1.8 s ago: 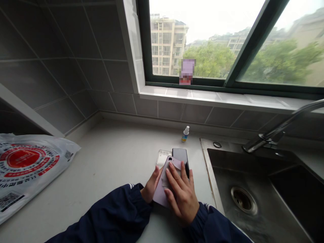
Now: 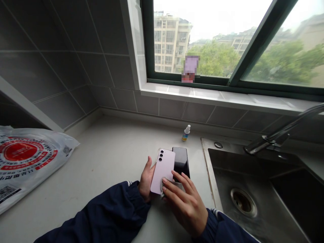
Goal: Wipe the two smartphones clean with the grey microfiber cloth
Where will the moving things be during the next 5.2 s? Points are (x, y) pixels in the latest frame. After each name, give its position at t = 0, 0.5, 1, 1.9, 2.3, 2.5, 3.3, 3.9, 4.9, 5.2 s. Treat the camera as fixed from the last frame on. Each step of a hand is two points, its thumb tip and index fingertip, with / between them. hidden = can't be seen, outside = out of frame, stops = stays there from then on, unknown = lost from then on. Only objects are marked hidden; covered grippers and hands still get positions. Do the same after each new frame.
pink smartphone: (163, 171) (164, 171) (163, 167) (170, 158) (167, 161) (167, 161) (167, 172) (168, 175) (166, 168) (169, 169)
grey microfiber cloth: (163, 191) (161, 185) (160, 179) (175, 190) (170, 199) (169, 200) (190, 173) (179, 162) (167, 177) (170, 174)
left hand: (151, 156)/(171, 159) (151, 156)/(172, 160) (149, 156)/(170, 158) (152, 155)/(159, 147) (152, 155)/(162, 147) (153, 156)/(163, 148) (158, 159)/(167, 153) (162, 162)/(170, 155) (150, 156)/(164, 153) (152, 158)/(167, 154)
right hand: (168, 196)/(163, 189) (159, 192)/(155, 186) (166, 186)/(160, 179) (179, 173)/(179, 171) (172, 179)/(171, 183) (170, 180)/(169, 185) (198, 160)/(192, 162) (178, 177)/(173, 164) (155, 206)/(150, 184) (154, 207)/(154, 179)

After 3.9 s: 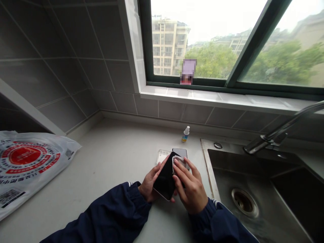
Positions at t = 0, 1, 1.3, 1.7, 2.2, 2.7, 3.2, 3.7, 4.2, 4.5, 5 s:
pink smartphone: (168, 176) (166, 169) (169, 170) (167, 178) (170, 185) (168, 182) (169, 171) (163, 167) (165, 167) (168, 168) (169, 169)
grey microfiber cloth: (179, 163) (167, 178) (170, 175) (177, 165) (180, 162) (180, 165) (172, 171) (166, 177) (167, 176) (168, 177) (169, 179)
left hand: (161, 163)/(170, 156) (150, 158)/(164, 154) (152, 159)/(167, 155) (160, 168)/(173, 161) (168, 184)/(178, 164) (165, 177)/(174, 160) (154, 163)/(166, 155) (150, 158)/(162, 155) (152, 159)/(164, 156) (154, 160)/(166, 158) (156, 161)/(169, 158)
right hand: (177, 177)/(172, 165) (156, 207)/(151, 185) (154, 208)/(154, 180) (165, 190)/(168, 168) (175, 183)/(181, 163) (169, 185)/(173, 165) (160, 198)/(158, 176) (158, 203)/(149, 187) (160, 200)/(152, 186) (167, 195)/(159, 187) (165, 192)/(162, 185)

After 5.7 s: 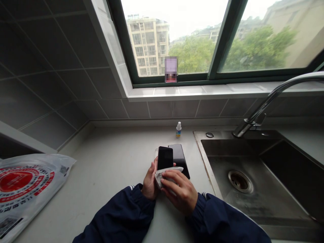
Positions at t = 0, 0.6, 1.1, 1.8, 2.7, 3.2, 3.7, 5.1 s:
grey microfiber cloth: (166, 174) (166, 176) (165, 175) (166, 175) (168, 177) (168, 176) (167, 175) (174, 159)
left hand: (153, 161)/(165, 155) (153, 161)/(165, 155) (151, 159)/(162, 153) (151, 159)/(163, 154) (154, 161)/(164, 155) (154, 161)/(164, 156) (152, 160)/(164, 156) (160, 166)/(168, 158)
right hand: (165, 187)/(161, 182) (166, 186)/(164, 184) (168, 183)/(164, 183) (168, 182)/(165, 184) (166, 184)/(165, 185) (168, 184)/(165, 185) (168, 184)/(162, 183) (171, 177)/(173, 158)

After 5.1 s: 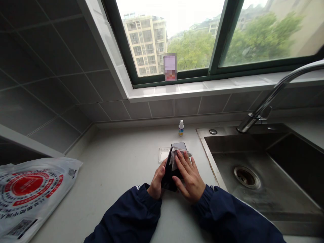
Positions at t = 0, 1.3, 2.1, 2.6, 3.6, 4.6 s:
pink smartphone: (170, 169) (165, 164) (169, 166) (172, 171) (171, 171) (171, 163)
grey microfiber cloth: (178, 158) (166, 175) (167, 174) (176, 163) (177, 162) (172, 171)
left hand: (164, 165)/(172, 156) (153, 157)/(163, 154) (156, 158)/(168, 155) (159, 164)/(172, 158) (155, 162)/(171, 157) (153, 159)/(169, 152)
right hand: (176, 175)/(177, 157) (170, 196)/(161, 188) (168, 199)/(159, 183) (177, 180)/(170, 165) (178, 179)/(172, 164) (175, 184)/(167, 175)

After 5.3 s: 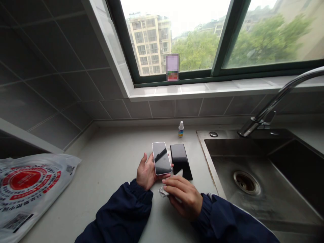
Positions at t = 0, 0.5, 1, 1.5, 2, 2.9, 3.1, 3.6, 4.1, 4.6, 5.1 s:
black smartphone: (181, 161) (181, 161) (181, 161) (181, 161) (181, 161) (181, 161) (179, 162) (179, 162) (179, 161) (178, 159) (170, 166)
grey microfiber cloth: (170, 186) (159, 202) (161, 200) (162, 195) (163, 193) (184, 165) (182, 167) (180, 169) (187, 169) (187, 167) (177, 176)
left hand: (148, 153)/(162, 149) (157, 154)/(162, 151) unknown
right hand: (171, 194)/(163, 190) (167, 205)/(158, 201) (168, 202)/(160, 198) (168, 198)/(160, 195) (169, 196)/(161, 193) (184, 165)/(186, 157) (183, 166)/(188, 153) (180, 167)/(186, 153) (182, 164)/(188, 152) (185, 163)/(186, 151) (176, 175)/(178, 157)

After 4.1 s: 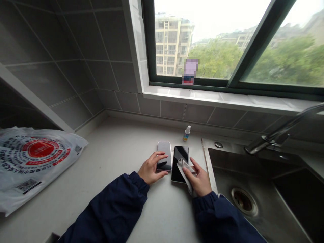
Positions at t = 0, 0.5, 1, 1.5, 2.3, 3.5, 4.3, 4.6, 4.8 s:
black smartphone: (180, 164) (181, 161) (172, 167) (174, 169) (175, 173) (175, 180) (174, 171) (175, 180) (175, 181)
grey microfiber cloth: (187, 173) (188, 171) (177, 178) (180, 171) (177, 168) (177, 162) (165, 171) (176, 162) (179, 160)
left hand: (167, 173)/(168, 156) (162, 160)/(165, 155) (164, 165)/(171, 157) (172, 175)/(174, 161) (170, 175)/(174, 163) (168, 169)/(178, 164) (159, 162)/(177, 164) (163, 167)/(181, 166) (165, 168)/(181, 165)
right hand: (183, 167)/(190, 157) (187, 166)/(189, 155) (176, 176)/(180, 159) (180, 171)/(186, 165) (182, 176)/(178, 168) (178, 177)/(179, 160) (168, 189)/(164, 173) (178, 177)/(175, 162) (181, 174)/(179, 159)

